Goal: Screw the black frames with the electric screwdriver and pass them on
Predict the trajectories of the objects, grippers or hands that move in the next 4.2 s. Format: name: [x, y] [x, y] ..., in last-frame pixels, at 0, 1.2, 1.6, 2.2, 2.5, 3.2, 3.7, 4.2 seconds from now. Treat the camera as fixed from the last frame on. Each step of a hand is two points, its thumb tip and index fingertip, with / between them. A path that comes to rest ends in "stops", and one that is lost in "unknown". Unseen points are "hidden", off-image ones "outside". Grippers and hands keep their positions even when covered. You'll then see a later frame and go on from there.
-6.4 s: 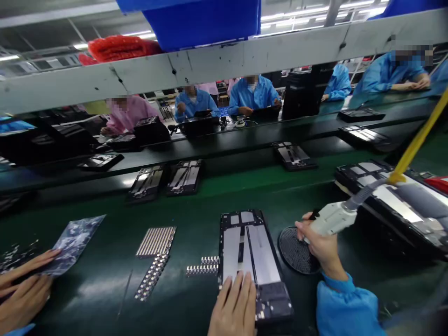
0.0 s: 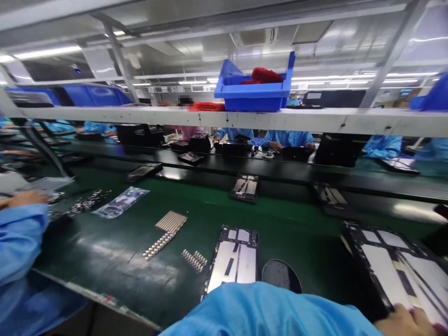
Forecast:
white electric screwdriver: hidden hidden [319, 253] [310, 247] [311, 249] [263, 229] [231, 216] [231, 216]
black frame with silver panels: [233, 263] [233, 263] [233, 263] [234, 270] [235, 280] stops

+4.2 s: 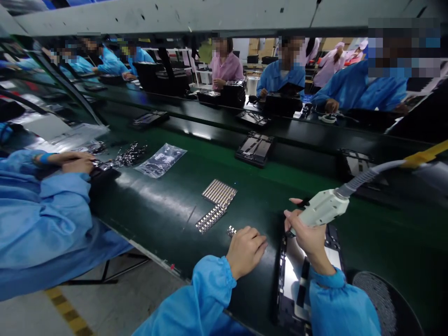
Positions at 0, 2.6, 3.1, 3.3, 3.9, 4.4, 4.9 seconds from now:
white electric screwdriver: [322, 209] outside outside outside outside [373, 247] [315, 204]
short strip of small metal parts: [232, 231] [246, 237] [241, 235] [247, 235] [249, 238] stops
left hand: [266, 244]/[267, 242] [246, 243]/[252, 236] [246, 236]/[241, 227] [248, 239]/[244, 237] [265, 251]/[261, 243] [279, 232]/[273, 232] [280, 228]/[276, 225]
right hand: [285, 209]/[291, 200] [401, 274]/[411, 284] [403, 274]/[410, 286] [393, 275]/[402, 275] [387, 271]/[392, 271] unknown

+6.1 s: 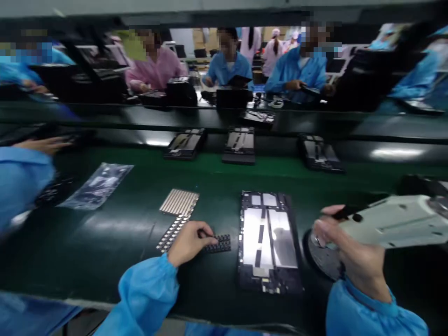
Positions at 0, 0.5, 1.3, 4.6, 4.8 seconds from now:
white electric screwdriver: [395, 222] [380, 246] hidden [338, 230] [399, 227]
black frame with silver panels: [240, 144] [240, 144] [240, 144] [223, 165] [260, 202]
short strip of small metal parts: [216, 244] [231, 240] [226, 240] stops
left hand: [218, 241]/[214, 238] [218, 248]/[221, 247] [241, 250]/[248, 251] [201, 180]/[212, 168] [236, 213]/[246, 202]
right hand: [313, 219]/[324, 211] [330, 232]/[335, 234] unknown

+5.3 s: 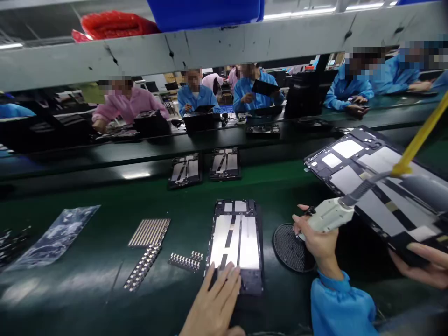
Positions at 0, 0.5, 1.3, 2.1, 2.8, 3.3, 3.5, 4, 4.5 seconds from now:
white electric screwdriver: [329, 216] [320, 209] hidden [230, 206] [226, 213] [327, 205] [311, 201] [303, 201] hidden
black frame with silver panels: [236, 245] [249, 258] stops
left hand: [245, 322]/[243, 278] [294, 315]/[282, 277] [216, 249]/[214, 249] [227, 238]/[221, 235] [195, 260]/[198, 247] [193, 267]/[195, 256] [195, 261]/[192, 257] [192, 260]/[194, 265] [191, 270]/[193, 269]
right hand: [295, 215]/[300, 214] [290, 208]/[295, 205] unknown

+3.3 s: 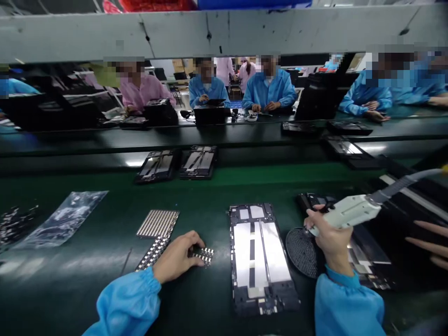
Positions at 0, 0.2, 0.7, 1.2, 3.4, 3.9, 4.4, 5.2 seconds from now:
white electric screwdriver: [350, 213] [331, 206] [322, 206] hidden [241, 213] [283, 199] [326, 185] [372, 224]
black frame with silver panels: [199, 161] [199, 161] [199, 161] [199, 161] [199, 161] [206, 186] [213, 210] [252, 253]
left hand: [202, 262]/[204, 250] [205, 255]/[201, 251] [202, 255]/[203, 260] [202, 265]/[203, 264] unknown
right hand: [306, 209]/[315, 209] [298, 205]/[303, 202] [294, 204]/[299, 203] unknown

